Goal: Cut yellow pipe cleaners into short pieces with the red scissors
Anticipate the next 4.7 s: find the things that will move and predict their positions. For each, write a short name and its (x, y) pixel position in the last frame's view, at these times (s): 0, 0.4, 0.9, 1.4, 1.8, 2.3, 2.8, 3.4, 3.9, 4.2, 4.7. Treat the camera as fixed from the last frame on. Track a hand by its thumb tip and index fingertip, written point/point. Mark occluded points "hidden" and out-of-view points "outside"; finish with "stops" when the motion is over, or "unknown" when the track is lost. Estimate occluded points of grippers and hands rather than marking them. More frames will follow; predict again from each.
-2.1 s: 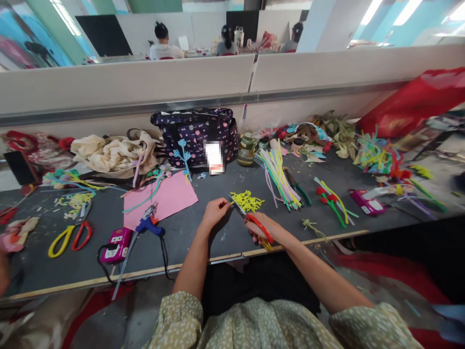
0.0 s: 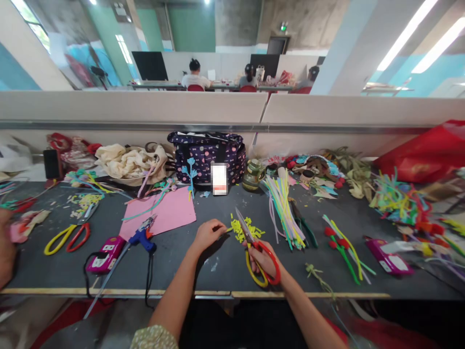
scissors with red and yellow handles: (255, 251) (262, 247) (263, 248) (260, 234) (256, 237) (249, 255) (251, 257) (249, 255) (248, 254) stops
left hand: (226, 228)/(226, 231) (236, 203)/(238, 200) (242, 194)/(242, 190) (246, 223)/(247, 216) (224, 233)/(224, 228) (215, 235)/(215, 236) (219, 229)/(219, 229) (224, 233)/(225, 234) stops
right hand: (248, 248)/(244, 245) (257, 245)/(251, 243) (259, 246)/(252, 244) (254, 233)/(250, 229) (250, 243)/(245, 229) (243, 256)/(240, 249) (245, 259)/(248, 263) (244, 258)/(246, 264) (243, 256)/(246, 263) (243, 256)/(246, 262) (244, 252)/(245, 259)

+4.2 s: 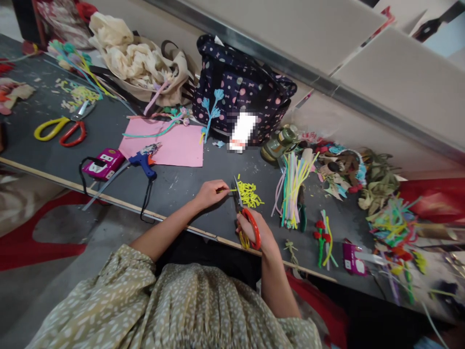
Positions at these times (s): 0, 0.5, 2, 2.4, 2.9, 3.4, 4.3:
yellow pipe cleaner: (231, 190) (230, 190) (228, 187) (229, 187) (228, 187) (228, 187) (225, 179)
left hand: (229, 191)/(228, 193) (228, 190)/(227, 192) (226, 188)/(224, 190) (228, 188)/(224, 191) (228, 188)/(225, 191) (227, 187)/(226, 190) (221, 180)/(223, 182)
right hand: (238, 215)/(238, 220) (239, 212)/(237, 217) (240, 220)/(238, 220) (237, 214)/(235, 217) (236, 212)/(235, 217) (235, 209)/(235, 215) (234, 206)/(234, 214)

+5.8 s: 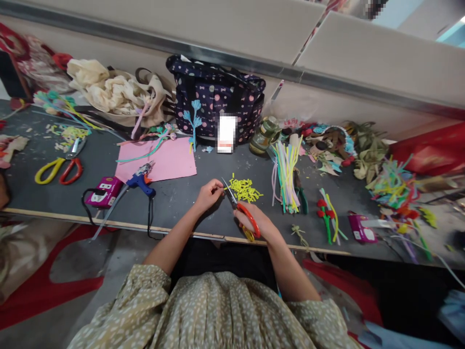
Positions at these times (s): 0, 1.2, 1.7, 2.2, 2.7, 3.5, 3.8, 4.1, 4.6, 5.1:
yellow pipe cleaner: (225, 188) (224, 188) (216, 180) (217, 179) (222, 184) (219, 181) (226, 194) (228, 206) (228, 223) (225, 226)
left hand: (223, 190)/(223, 189) (219, 188)/(220, 190) (212, 182)/(214, 181) (218, 184)/(216, 180) (219, 187)/(218, 186) (217, 185)/(215, 185) (221, 200)/(225, 202) (221, 236)/(229, 212) (222, 237)/(220, 229) (222, 232)/(218, 233)
right hand: (236, 211)/(239, 216) (236, 209)/(233, 210) (234, 211)/(233, 213) (240, 214)/(237, 209) (240, 215)/(236, 206) (238, 219)/(237, 219) (238, 217)/(238, 220) (240, 216)/(239, 219) (240, 218)/(242, 221) (238, 215)/(243, 221)

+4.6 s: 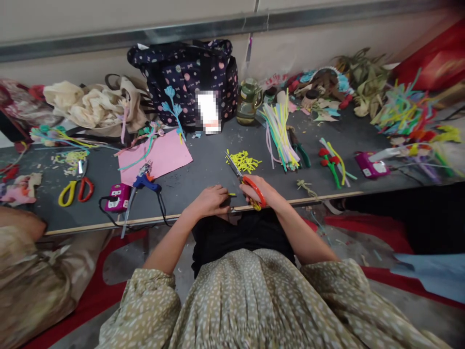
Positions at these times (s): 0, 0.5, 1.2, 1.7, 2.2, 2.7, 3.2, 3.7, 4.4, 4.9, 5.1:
yellow pipe cleaner: (232, 195) (230, 198) (222, 155) (225, 161) (227, 162) (227, 163) (226, 164) (225, 165) (222, 160) stops
left hand: (230, 208)/(227, 202) (228, 204)/(225, 206) (223, 159)/(219, 154) (225, 164)/(223, 163) (226, 166)/(224, 165) (226, 165)/(224, 166) (225, 169)/(223, 169) (224, 168)/(222, 169) (221, 166)/(220, 164) stops
right hand: (241, 187)/(244, 189) (238, 184)/(244, 188) (246, 184)/(244, 180) (242, 186)/(242, 187) (241, 184)/(241, 187) (241, 184)/(240, 186) (239, 182)/(239, 184) (237, 180)/(234, 182) (242, 186)/(240, 185) (244, 187)/(242, 184) (244, 188)/(243, 189)

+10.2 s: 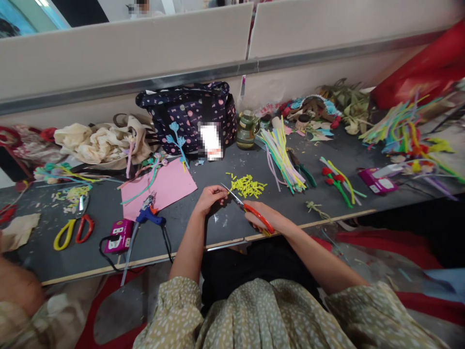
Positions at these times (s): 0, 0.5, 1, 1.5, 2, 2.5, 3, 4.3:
scissors with red and yellow handles: (249, 210) (248, 209) (246, 209) (268, 202) (265, 174) (257, 171) (255, 173) (260, 170)
left hand: (228, 193)/(227, 194) (229, 193)/(226, 193) (230, 192)/(227, 192) (228, 190)/(229, 188) (237, 177)/(237, 173) (227, 178)/(229, 178) (236, 182)/(234, 182) (235, 189)/(234, 188)
right hand: (249, 216)/(246, 216) (248, 213)/(245, 215) (246, 211)/(242, 210) (263, 204)/(253, 194) (262, 174)/(251, 168) (253, 173)/(244, 167) (252, 172)/(242, 168) (252, 181)/(249, 163)

